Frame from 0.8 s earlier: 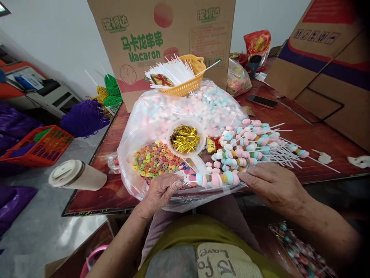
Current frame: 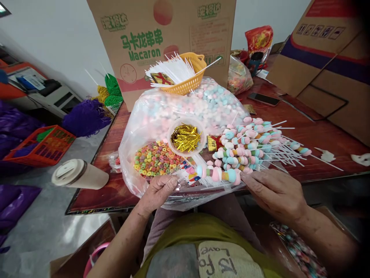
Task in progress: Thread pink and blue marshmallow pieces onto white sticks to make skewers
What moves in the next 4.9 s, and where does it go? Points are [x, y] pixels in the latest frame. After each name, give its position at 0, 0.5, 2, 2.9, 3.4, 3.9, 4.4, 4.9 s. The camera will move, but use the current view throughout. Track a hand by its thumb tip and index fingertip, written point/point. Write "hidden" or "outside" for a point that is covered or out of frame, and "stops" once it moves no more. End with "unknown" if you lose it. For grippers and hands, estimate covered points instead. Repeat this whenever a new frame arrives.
pink and blue marshmallow skewer: [220, 175] [217, 185] [203, 190] [201, 193] [201, 196] [199, 181] [202, 180] [197, 181]
clear printed candy wrapper: [186, 178] [192, 187] [190, 192] [191, 194] [181, 206] [186, 183] [186, 182] [185, 186]
left hand: [177, 181]/[181, 192] [188, 186]/[187, 193] [197, 213]/[195, 199] [202, 219]/[196, 203] [208, 229]/[212, 211] [182, 190]/[183, 186] [189, 203]/[192, 193] [194, 211]/[198, 194]
right hand: [250, 182]/[240, 179] [248, 184]/[238, 181] [231, 185]/[227, 191] [222, 195]/[221, 195] [215, 193]/[216, 193] [223, 179]/[225, 185] [229, 181]/[221, 180] [223, 179]/[217, 177]

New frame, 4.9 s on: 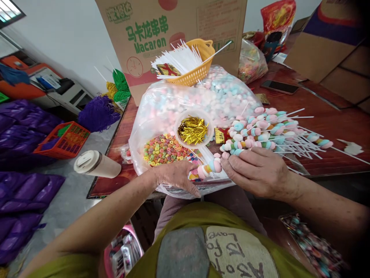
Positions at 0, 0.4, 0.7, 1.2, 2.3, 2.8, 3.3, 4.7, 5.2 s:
pink and blue marshmallow skewer: [204, 171] [203, 176] [204, 174] hidden [202, 175] [198, 171] [196, 173] [180, 188] [177, 186]
clear printed candy wrapper: [193, 175] [194, 176] [197, 177] [185, 189] [202, 175] [199, 171] [197, 173] [179, 191] [176, 187]
left hand: [201, 199]/[205, 183] [203, 190]/[203, 180] [204, 195]/[205, 180] [212, 196]/[219, 177] [209, 186]/[203, 180] [197, 179]/[202, 171] [202, 183]/[205, 176] [192, 171]/[193, 180] [185, 189]/[187, 188]
right hand: [230, 169]/[224, 167] [226, 180]/[223, 180] [229, 168]/[225, 172] [214, 181]/[213, 184] [213, 174]/[214, 179] [220, 168]/[227, 176] [208, 168]/[217, 175] [196, 165]/[192, 164] [191, 189]/[194, 201]

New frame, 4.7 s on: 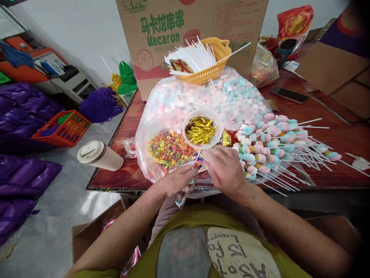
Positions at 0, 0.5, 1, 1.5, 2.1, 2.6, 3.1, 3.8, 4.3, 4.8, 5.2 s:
pink and blue marshmallow skewer: [186, 188] [182, 184] [179, 182] [183, 179] [190, 188] [191, 186] [189, 193] [191, 192] [189, 193] [184, 187] [186, 187]
clear printed candy wrapper: [185, 190] [182, 186] [179, 183] [184, 182] [190, 189] [191, 187] [189, 194] [191, 194] [189, 195] [183, 189] [185, 189]
gold twist tie: hidden hidden hidden [195, 149] [190, 164] [192, 166] [195, 172] [192, 165] [190, 167] [190, 163] [192, 161]
left hand: [199, 171]/[199, 180] [190, 188]/[192, 188] [186, 161]/[185, 168] [191, 160]/[192, 162] [201, 168]/[197, 174] [196, 169]/[197, 176] [195, 175]/[198, 163] [194, 159]/[191, 172] [193, 159]/[187, 173] [195, 161]/[191, 169] [195, 161]/[192, 167]
right hand: [205, 166]/[200, 164] [196, 189]/[199, 202] [202, 139]/[202, 138] [200, 157]/[194, 154] [196, 164]/[196, 169] [194, 169]/[198, 172] [192, 175]/[198, 180] [194, 170]/[198, 176] [194, 170]/[191, 168] [194, 166]/[193, 165] [196, 161]/[198, 166]

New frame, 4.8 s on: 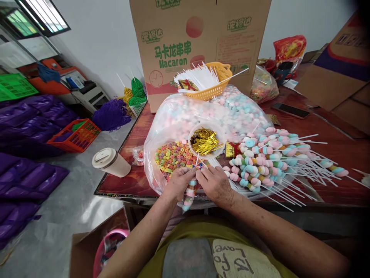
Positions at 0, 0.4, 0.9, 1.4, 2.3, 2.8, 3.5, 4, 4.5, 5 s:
pink and blue marshmallow skewer: [189, 195] [191, 195] [198, 176] [184, 177] hidden hidden hidden hidden hidden hidden
clear printed candy wrapper: [188, 197] [190, 197] [198, 177] [184, 177] hidden hidden hidden hidden hidden hidden
gold twist tie: [195, 172] [197, 170] [199, 164] hidden hidden hidden hidden hidden hidden hidden
pink and blue marshmallow skewer: hidden hidden hidden hidden hidden hidden hidden hidden [262, 161] [239, 178]
clear printed candy wrapper: hidden hidden hidden hidden [200, 171] [200, 177] [205, 171] [217, 187] [214, 176] [210, 178]
left hand: [200, 170]/[196, 178] [200, 170]/[197, 176] [156, 156]/[190, 173] [190, 177]/[200, 183] [199, 174]/[192, 170] [196, 174]/[192, 177] [205, 179]/[206, 185] [219, 191]/[217, 193] [210, 181]/[211, 187] [206, 180]/[207, 186]
right hand: [199, 175]/[198, 174] [201, 170]/[203, 176] [194, 179]/[197, 187] [189, 180]/[197, 186] unknown

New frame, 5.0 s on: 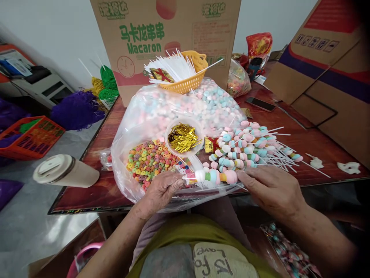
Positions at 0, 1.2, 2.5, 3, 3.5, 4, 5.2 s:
pink and blue marshmallow skewer: [215, 177] [197, 200] [199, 191] [195, 193] [193, 188] [193, 187] [192, 191]
clear printed candy wrapper: [186, 179] [172, 224] [186, 192] [186, 191] [185, 185] [181, 189] [164, 207]
left hand: [181, 183]/[184, 188] [212, 213]/[210, 194] [198, 216]/[196, 197] [193, 204]/[187, 187] [193, 200]/[185, 185] [182, 213]/[190, 190] [200, 212]/[197, 196]
right hand: [249, 178]/[237, 177] [214, 188]/[212, 193] [227, 189]/[219, 188] [222, 194]/[216, 197] [216, 190]/[214, 191] [220, 185]/[216, 188] [209, 189]/[207, 191]

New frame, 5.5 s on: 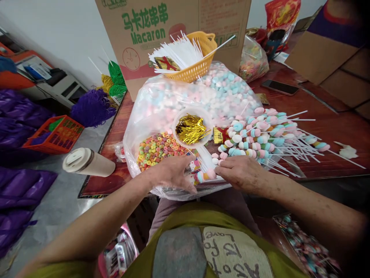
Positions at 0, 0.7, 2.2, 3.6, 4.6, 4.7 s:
pink and blue marshmallow skewer: [201, 176] [204, 179] hidden [176, 200] [170, 171] [170, 172]
clear printed candy wrapper: [194, 178] [191, 183] hidden [175, 201] [169, 173] [169, 173]
left hand: [200, 195]/[201, 163] [193, 212]/[190, 203] [214, 194]/[215, 168] [200, 192]/[192, 197] [175, 156]/[173, 161] [174, 155]/[172, 159]
right hand: [223, 172]/[221, 176] [230, 176]/[225, 175] [213, 182]/[213, 184] [198, 185]/[185, 181] [188, 128]/[188, 131] [189, 124]/[187, 127]

